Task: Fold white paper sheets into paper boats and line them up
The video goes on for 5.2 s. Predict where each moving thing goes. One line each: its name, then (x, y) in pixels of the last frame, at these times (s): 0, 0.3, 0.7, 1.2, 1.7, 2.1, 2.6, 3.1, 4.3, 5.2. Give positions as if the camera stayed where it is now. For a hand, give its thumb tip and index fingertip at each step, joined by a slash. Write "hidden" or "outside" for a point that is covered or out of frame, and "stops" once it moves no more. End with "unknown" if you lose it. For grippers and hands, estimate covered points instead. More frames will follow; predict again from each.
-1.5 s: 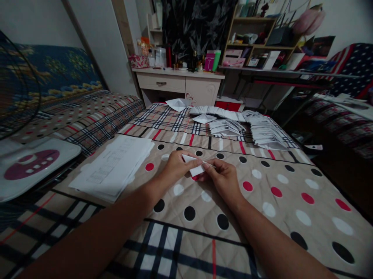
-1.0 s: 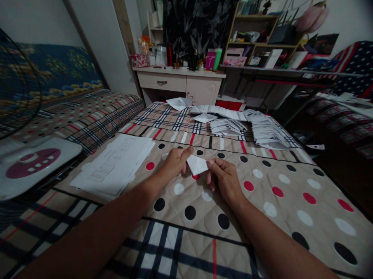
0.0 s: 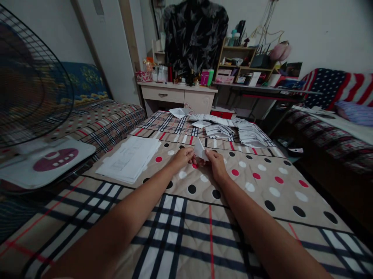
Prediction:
white folded paper boat: (200, 150) (201, 158) (202, 162) (204, 165) (204, 162) (197, 161) (197, 162) (196, 167) (196, 168) (200, 159)
left hand: (197, 152)/(195, 158) (199, 160)/(198, 165) (197, 164)/(194, 170) (197, 168)/(203, 156) (196, 170)/(200, 166) (199, 167)/(189, 167) (199, 164)/(198, 161) (199, 163)/(197, 164) (197, 165)/(199, 163) (195, 156)/(198, 158)
right hand: (206, 149)/(202, 159) (205, 156)/(201, 166) (206, 160)/(203, 166) (203, 166)/(201, 163) (204, 164)/(204, 166) (203, 160)/(202, 168) (198, 166)/(201, 168) (195, 171)/(200, 176) (194, 171)/(201, 175) (202, 162)/(205, 168)

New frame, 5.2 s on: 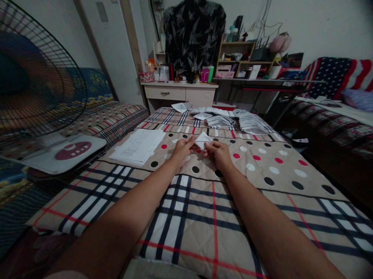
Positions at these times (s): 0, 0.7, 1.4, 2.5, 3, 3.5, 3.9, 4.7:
left hand: (197, 136)/(200, 140) (199, 143)/(199, 147) (208, 147)/(203, 146) (205, 146)/(202, 147) (200, 150)/(201, 149) (204, 139)/(203, 144) (204, 136)/(201, 143) (201, 138)/(201, 141)
right hand: (204, 143)/(207, 149) (201, 144)/(203, 147) (202, 142)/(205, 149) (205, 141)/(205, 146) (205, 142)/(205, 144) (210, 140)/(212, 142) (211, 135)/(208, 141) (211, 139)/(209, 140)

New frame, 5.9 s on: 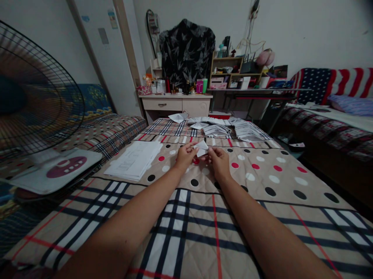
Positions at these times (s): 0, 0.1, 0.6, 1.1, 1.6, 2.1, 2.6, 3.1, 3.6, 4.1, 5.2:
white folded paper boat: (201, 148) (201, 149) (201, 152) (201, 155) stops
left hand: (200, 148)/(198, 143) (197, 148)/(198, 144) (197, 153)/(199, 154) (201, 149)/(202, 148) (201, 152)/(202, 152) (202, 151)/(203, 151) (201, 151)/(203, 152) (199, 151)/(199, 151) (193, 152)/(198, 150) (196, 160)/(201, 157) (199, 157)/(197, 158)
right hand: (208, 148)/(207, 149) (210, 147)/(206, 146) (205, 151)/(207, 151) (203, 153)/(204, 156) (204, 154)/(201, 153) (205, 153)/(202, 150) (204, 152)/(202, 151) (207, 154)/(204, 152) (215, 155)/(210, 152) (214, 161)/(209, 158) (209, 155)/(210, 158)

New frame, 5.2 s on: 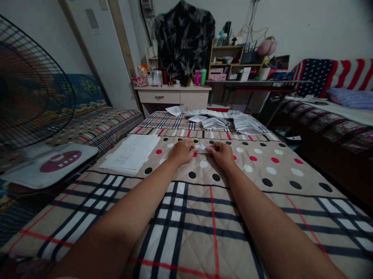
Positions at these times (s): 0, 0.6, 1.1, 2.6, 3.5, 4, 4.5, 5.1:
white folded paper boat: (200, 149) (200, 152) (201, 150) (200, 145) (201, 142) (201, 144) (198, 141) (195, 140)
left hand: (197, 150)/(195, 150) (200, 157)/(197, 151) (199, 153)/(195, 151) (197, 142)/(195, 144) (203, 146)/(199, 144) (203, 147)/(198, 145) (199, 143)/(195, 143) (200, 141)/(197, 146)
right hand: (207, 148)/(208, 150) (207, 149)/(210, 150) (204, 151)/(205, 146) (208, 147)/(208, 147) (203, 144)/(206, 145) (201, 147)/(204, 147) (203, 144)/(206, 148) (200, 144)/(201, 152)

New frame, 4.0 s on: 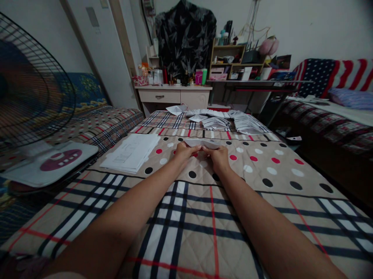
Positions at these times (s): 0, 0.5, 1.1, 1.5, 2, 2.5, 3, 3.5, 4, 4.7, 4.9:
white folded paper boat: (202, 144) (199, 141) (195, 139) (196, 141) (195, 144) (199, 146) (203, 144) (202, 144) (203, 145) (201, 155) (200, 148)
left hand: (203, 147)/(199, 144) (199, 143)/(196, 143) (200, 141)/(198, 146) (191, 133)/(191, 142) (189, 135)/(189, 143) (192, 145)/(194, 130) (198, 153)/(201, 146) (204, 157)/(198, 152) (204, 158)/(203, 154) (200, 147)/(200, 141) (195, 140)/(196, 139)

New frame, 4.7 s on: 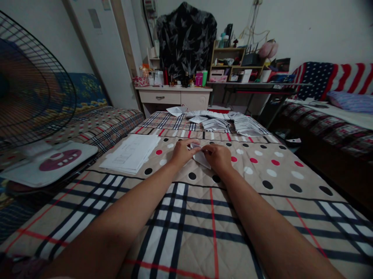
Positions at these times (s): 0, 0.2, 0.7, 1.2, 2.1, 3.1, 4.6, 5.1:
white folded paper boat: (200, 157) (200, 149) (203, 142) (215, 128) stops
left hand: (200, 148)/(200, 142) (195, 141)/(196, 140) (194, 142)/(200, 138) (207, 129)/(211, 127) (219, 138)/(215, 131) (215, 140)/(213, 133) (150, 146)/(145, 144) (144, 146)/(138, 145)
right hand: (206, 151)/(202, 150) (206, 150)/(204, 145) (214, 141)/(212, 142) (224, 127)/(223, 128) (222, 128)/(222, 128) (215, 137)/(213, 133) (214, 142)/(216, 138) (214, 142)/(216, 138)

